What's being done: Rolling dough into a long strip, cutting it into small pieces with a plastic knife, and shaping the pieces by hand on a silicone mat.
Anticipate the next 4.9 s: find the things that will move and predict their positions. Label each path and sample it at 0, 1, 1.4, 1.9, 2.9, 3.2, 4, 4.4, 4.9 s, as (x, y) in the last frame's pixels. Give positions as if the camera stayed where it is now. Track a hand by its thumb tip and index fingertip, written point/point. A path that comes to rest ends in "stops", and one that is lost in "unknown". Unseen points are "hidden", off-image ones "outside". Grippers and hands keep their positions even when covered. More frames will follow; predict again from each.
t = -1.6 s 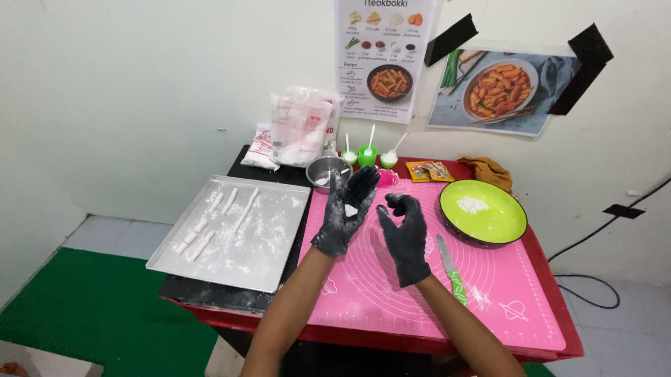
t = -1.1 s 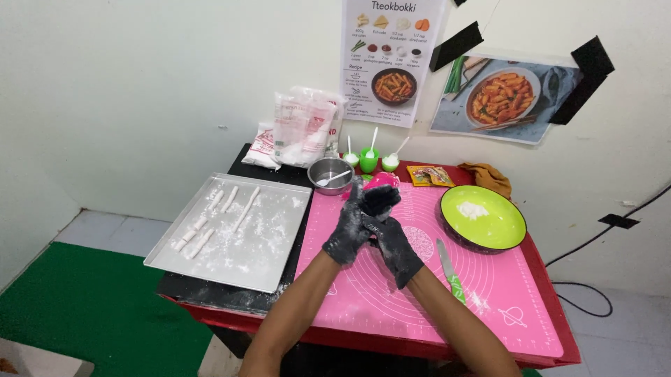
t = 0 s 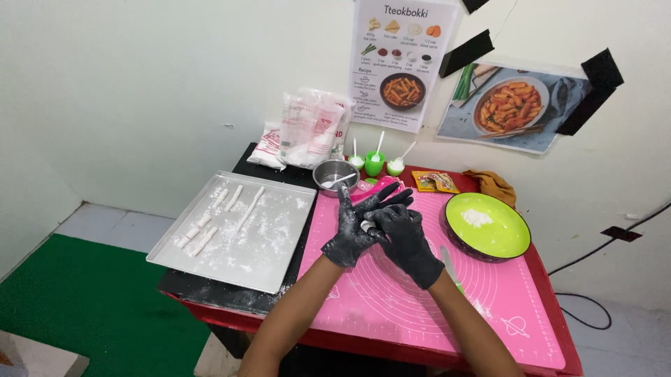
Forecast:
small white dough piece: (367, 225) (364, 221) (367, 224) (370, 227) (380, 231) (376, 228) (369, 222) stops
left hand: (339, 179)/(400, 179) (347, 178)/(389, 176) (347, 180)/(393, 177) (342, 183)/(374, 175) (345, 185)/(393, 179) (347, 184)/(398, 180) (364, 179)/(398, 180) (345, 182)/(400, 180) (352, 182)/(407, 185)
right hand: (374, 235)/(374, 220) (387, 225)/(385, 216) (370, 232)/(375, 222) (371, 235)/(373, 223) (382, 227)/(379, 220) (378, 229)/(374, 217) (386, 235)/(386, 225) (375, 235)/(373, 233) (376, 239)/(375, 231)

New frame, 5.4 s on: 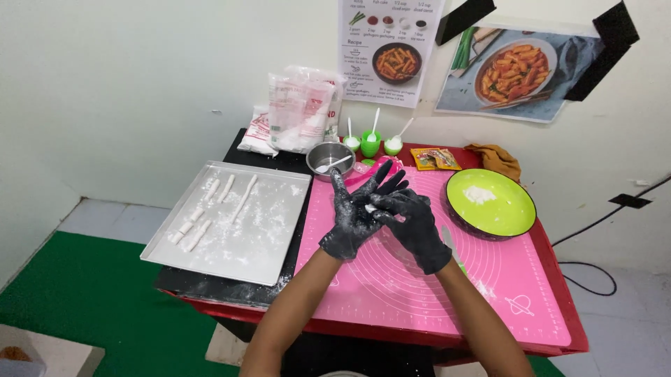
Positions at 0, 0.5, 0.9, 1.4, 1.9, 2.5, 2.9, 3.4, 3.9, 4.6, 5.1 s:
small white dough piece: (370, 208) (371, 209) (380, 206) (390, 203) (383, 206) (375, 211) (370, 214) (379, 210) (376, 212) (373, 214) hidden
left hand: (330, 165)/(392, 160) (331, 167)/(392, 162) (328, 172)/(379, 165) (331, 170)/(383, 162) (372, 166)/(397, 167) (361, 168)/(415, 181) (359, 164)/(413, 174) (343, 173)/(391, 171) (349, 169)/(402, 166) (344, 171)/(397, 168) (355, 170)/(405, 176)
right hand: (374, 214)/(374, 205) (376, 212)/(374, 207) (381, 222)/(375, 218) (391, 203)/(393, 191) (375, 222)/(374, 217) (374, 221)/(373, 217) (373, 221)/(375, 213) (380, 214)/(380, 207) (377, 215)/(378, 209) (376, 221)/(374, 212) (376, 223)/(375, 218)

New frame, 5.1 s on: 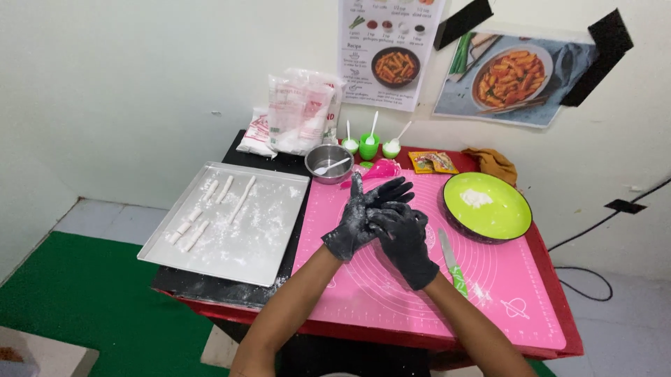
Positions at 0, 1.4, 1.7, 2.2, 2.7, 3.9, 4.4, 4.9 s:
small white dough piece: hidden (364, 209) (364, 211) (364, 213) (365, 215) (365, 224) (361, 221) (380, 208)
left hand: (354, 171)/(404, 177) (346, 170)/(390, 171) (344, 163)/(393, 164) (346, 168)/(402, 171) (336, 173)/(390, 166) (352, 174)/(396, 172) (342, 171)/(391, 168) (340, 175)/(391, 172)
right hand: (375, 223)/(373, 218) (378, 210)/(379, 205) (363, 221)/(362, 212) (373, 218)/(374, 208) (373, 222)/(371, 212) (367, 229)/(369, 222) (361, 227)/(364, 215) (376, 215)/(381, 199)

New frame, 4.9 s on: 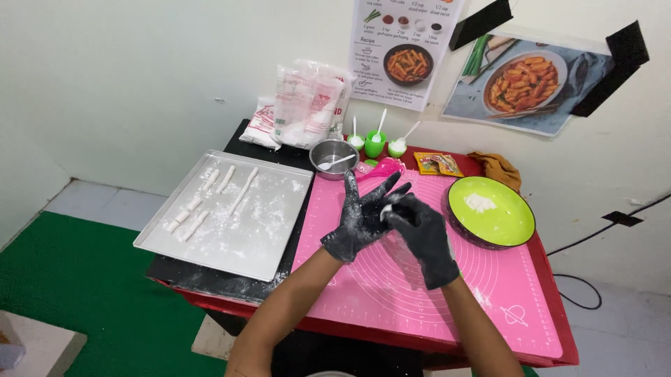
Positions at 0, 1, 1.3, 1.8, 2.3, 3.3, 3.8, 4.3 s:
small white dough piece: (386, 212) (375, 215) (375, 214) (375, 214) (376, 213) (373, 218) (376, 222) (371, 216)
left hand: (347, 175)/(398, 174) (353, 169)/(415, 178) (383, 172)/(420, 189) (390, 177)/(417, 201) (347, 169)/(409, 171) (342, 176)/(389, 170) (346, 176)/(394, 170) (358, 175)/(401, 169)
right hand: (382, 218)/(388, 202) (378, 219)/(386, 208) (387, 217)/(430, 184) (378, 219)/(380, 207) (389, 214)/(420, 185) (379, 224)/(379, 216) (380, 225)/(380, 217) (377, 217)/(381, 211)

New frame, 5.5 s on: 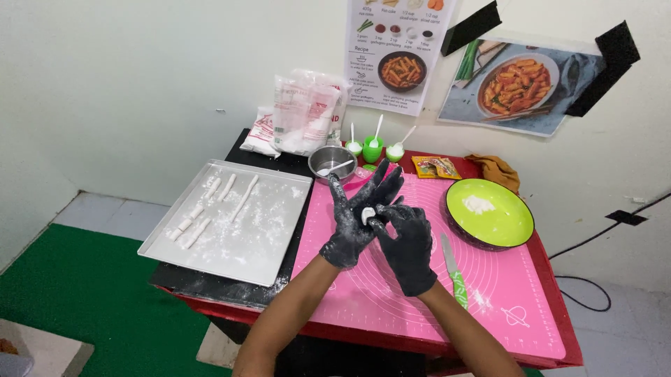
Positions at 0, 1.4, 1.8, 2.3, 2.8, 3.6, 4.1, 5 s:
left hand: (333, 170)/(387, 164) (345, 171)/(410, 171) (340, 172)/(406, 170) (350, 177)/(410, 177) (366, 172)/(407, 186) (332, 180)/(373, 171) (331, 183)/(374, 171) (335, 172)/(398, 165)
right hand: (373, 223)/(380, 214) (376, 222)/(374, 213) (382, 228)/(381, 221) (378, 230)/(381, 223) (371, 227)/(393, 199) (368, 222)/(377, 211) (375, 232)/(370, 226) (373, 227)/(370, 214)

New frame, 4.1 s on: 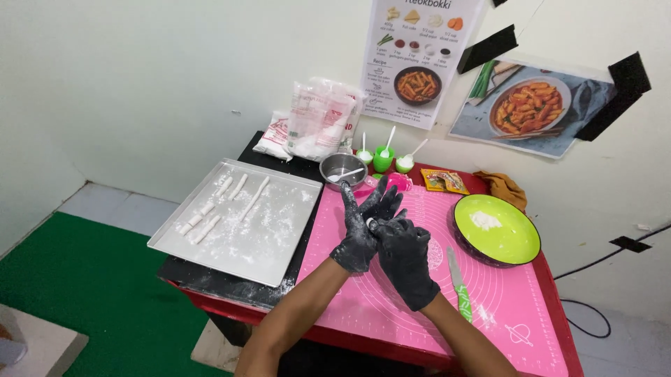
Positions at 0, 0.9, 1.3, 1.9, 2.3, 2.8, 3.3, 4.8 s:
small white dough piece: (371, 223) (378, 228) (376, 233) (375, 226) (380, 226) (381, 229) (373, 228) (380, 239)
left hand: (343, 188)/(386, 179) (350, 177)/(412, 174) (351, 178)/(408, 176) (353, 182)/(403, 176) (346, 181)/(405, 174) (345, 184)/(384, 176) (342, 187)/(385, 178) (359, 185)/(416, 186)
right hand: (383, 239)/(378, 233) (381, 234)/(379, 221) (386, 235)/(383, 227) (387, 242)/(378, 231) (395, 229)/(396, 219) (381, 233)/(388, 223) (379, 239)/(376, 231) (383, 244)/(384, 231)

